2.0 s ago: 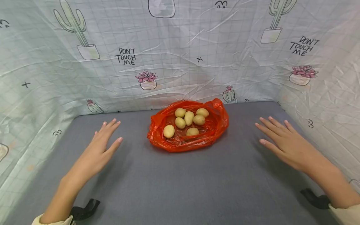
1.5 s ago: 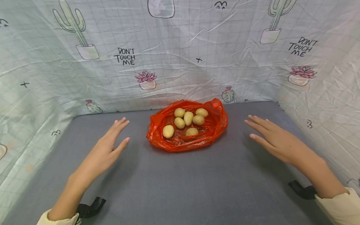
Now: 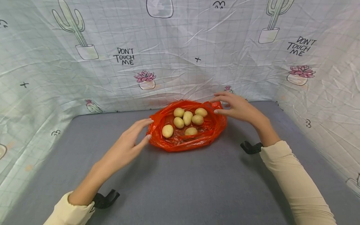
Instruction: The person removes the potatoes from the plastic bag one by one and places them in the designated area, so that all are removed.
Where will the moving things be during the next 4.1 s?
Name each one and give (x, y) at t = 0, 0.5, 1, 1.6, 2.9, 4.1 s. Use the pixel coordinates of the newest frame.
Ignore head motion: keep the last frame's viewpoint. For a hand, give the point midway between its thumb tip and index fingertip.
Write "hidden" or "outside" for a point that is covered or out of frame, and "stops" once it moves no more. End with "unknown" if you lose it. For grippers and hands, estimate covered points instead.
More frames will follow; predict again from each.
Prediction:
left hand: (151, 129) (153, 126) (156, 125) (165, 121) (172, 124) (174, 126)
right hand: (212, 108) (208, 106) (211, 113) (215, 104) (215, 118) (221, 122)

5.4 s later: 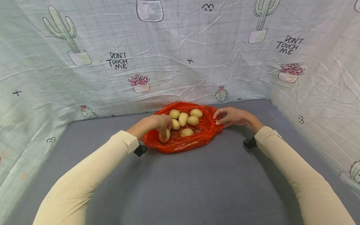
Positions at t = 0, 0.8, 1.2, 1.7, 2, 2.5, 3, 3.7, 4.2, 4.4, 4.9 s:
pale yellow oval potato: (164, 136) (165, 129) (166, 125) (162, 127) (158, 132) (153, 133) (145, 134) (138, 133) (134, 129) (133, 128) (130, 125)
left hand: (166, 136) (167, 131) (171, 128) (166, 128) (162, 134) (157, 135) (150, 135) (141, 134) (137, 130) (135, 129) (132, 126)

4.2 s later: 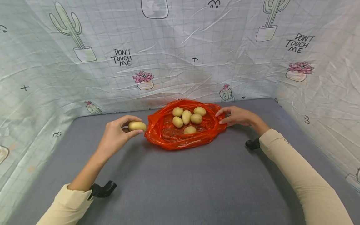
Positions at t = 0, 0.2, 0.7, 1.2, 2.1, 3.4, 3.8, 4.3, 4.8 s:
pale yellow oval potato: (137, 126) (136, 126) (134, 122) (131, 122) (127, 120) (123, 119) (124, 122) (122, 124) (121, 123)
left hand: (140, 127) (138, 126) (136, 123) (133, 122) (129, 121) (125, 118) (127, 119) (124, 122) (121, 121)

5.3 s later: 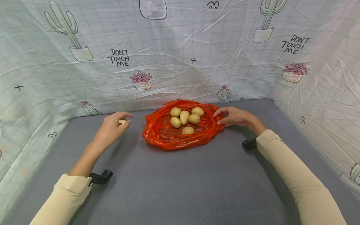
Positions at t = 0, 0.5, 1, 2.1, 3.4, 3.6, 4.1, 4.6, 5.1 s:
yellow oval potato: (188, 131) (188, 131) (188, 131) (188, 131) (187, 129) (188, 129) (184, 130) (179, 128) (177, 124)
left hand: (129, 120) (149, 119) (163, 120) (189, 132) (188, 132) (189, 131) (185, 132) (181, 131) (177, 125)

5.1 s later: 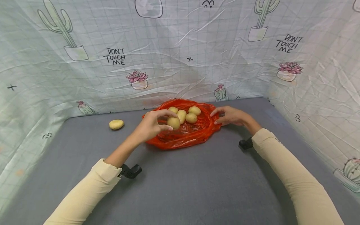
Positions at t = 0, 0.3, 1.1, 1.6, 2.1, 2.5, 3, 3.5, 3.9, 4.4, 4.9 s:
yellow oval potato: (173, 123) (172, 121) (161, 119) (152, 119) (149, 121) (144, 119) (139, 117) (136, 116) (133, 116) stops
left hand: (174, 123) (172, 121) (164, 120) (155, 120) (151, 121) (146, 120) (141, 117) (138, 116) (135, 116) stops

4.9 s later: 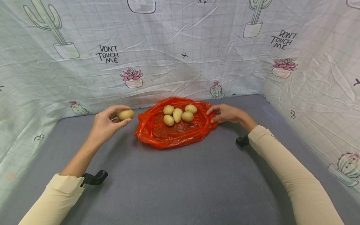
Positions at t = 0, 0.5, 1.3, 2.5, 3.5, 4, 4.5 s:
yellow oval potato: (125, 114) (124, 116) (124, 118) (126, 117) (125, 122) hidden hidden
left hand: (128, 115) (127, 116) (125, 118) (128, 118) (127, 118) (139, 113) (154, 112)

